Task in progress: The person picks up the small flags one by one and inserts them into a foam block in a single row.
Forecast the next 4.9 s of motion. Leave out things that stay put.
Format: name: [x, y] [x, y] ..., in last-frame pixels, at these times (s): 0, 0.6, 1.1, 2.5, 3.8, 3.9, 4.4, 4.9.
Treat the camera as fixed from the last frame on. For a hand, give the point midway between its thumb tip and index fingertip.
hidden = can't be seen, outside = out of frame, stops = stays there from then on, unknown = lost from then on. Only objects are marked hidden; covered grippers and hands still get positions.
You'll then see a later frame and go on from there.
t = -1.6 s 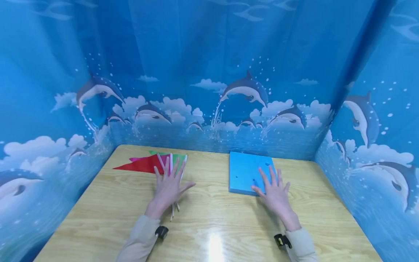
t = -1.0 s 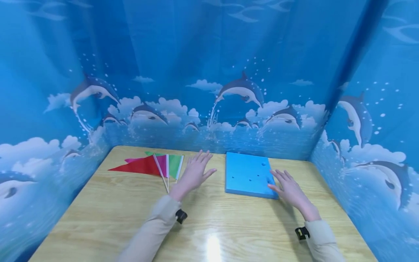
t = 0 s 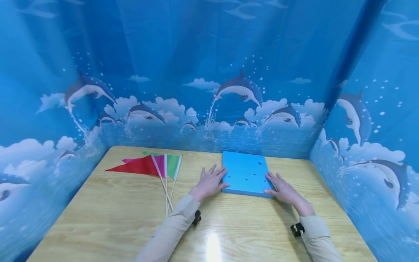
blue foam block: [245, 173] [233, 174] [222, 176] [213, 189] stops

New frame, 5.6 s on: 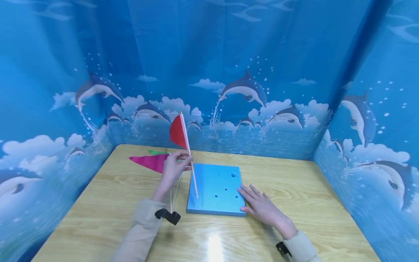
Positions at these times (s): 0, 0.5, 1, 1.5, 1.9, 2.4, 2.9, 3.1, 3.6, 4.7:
red flag on a stick: [180, 135] [209, 129] [228, 138] [235, 147] [238, 149] stops
left hand: [191, 156] [224, 155] [238, 164] [241, 170] [242, 172] [242, 172] [221, 162] [205, 158] [175, 160] [169, 185]

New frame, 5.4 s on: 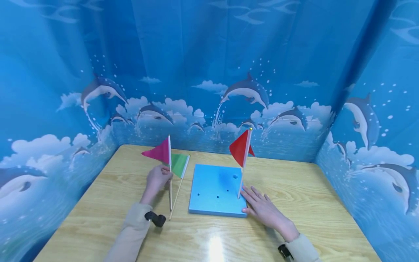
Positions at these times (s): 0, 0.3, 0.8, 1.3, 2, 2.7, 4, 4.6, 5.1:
pink flag on a stick: [163, 153] [169, 143] [193, 131] [212, 138] [216, 149] stops
left hand: [170, 174] [176, 165] [201, 157] [220, 164] [222, 173] [222, 173] [178, 181] [175, 188] [174, 183]

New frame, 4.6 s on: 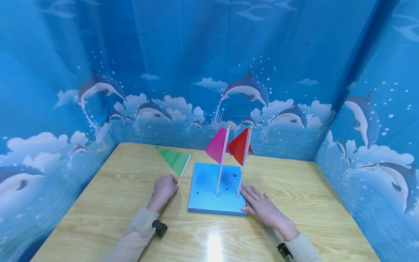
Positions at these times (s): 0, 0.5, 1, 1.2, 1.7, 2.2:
green flag on a stick: [179, 161] [176, 157] [182, 133] [183, 128] [188, 133] [194, 140]
left hand: [174, 186] [173, 182] [183, 161] [189, 158] [196, 162] [199, 167]

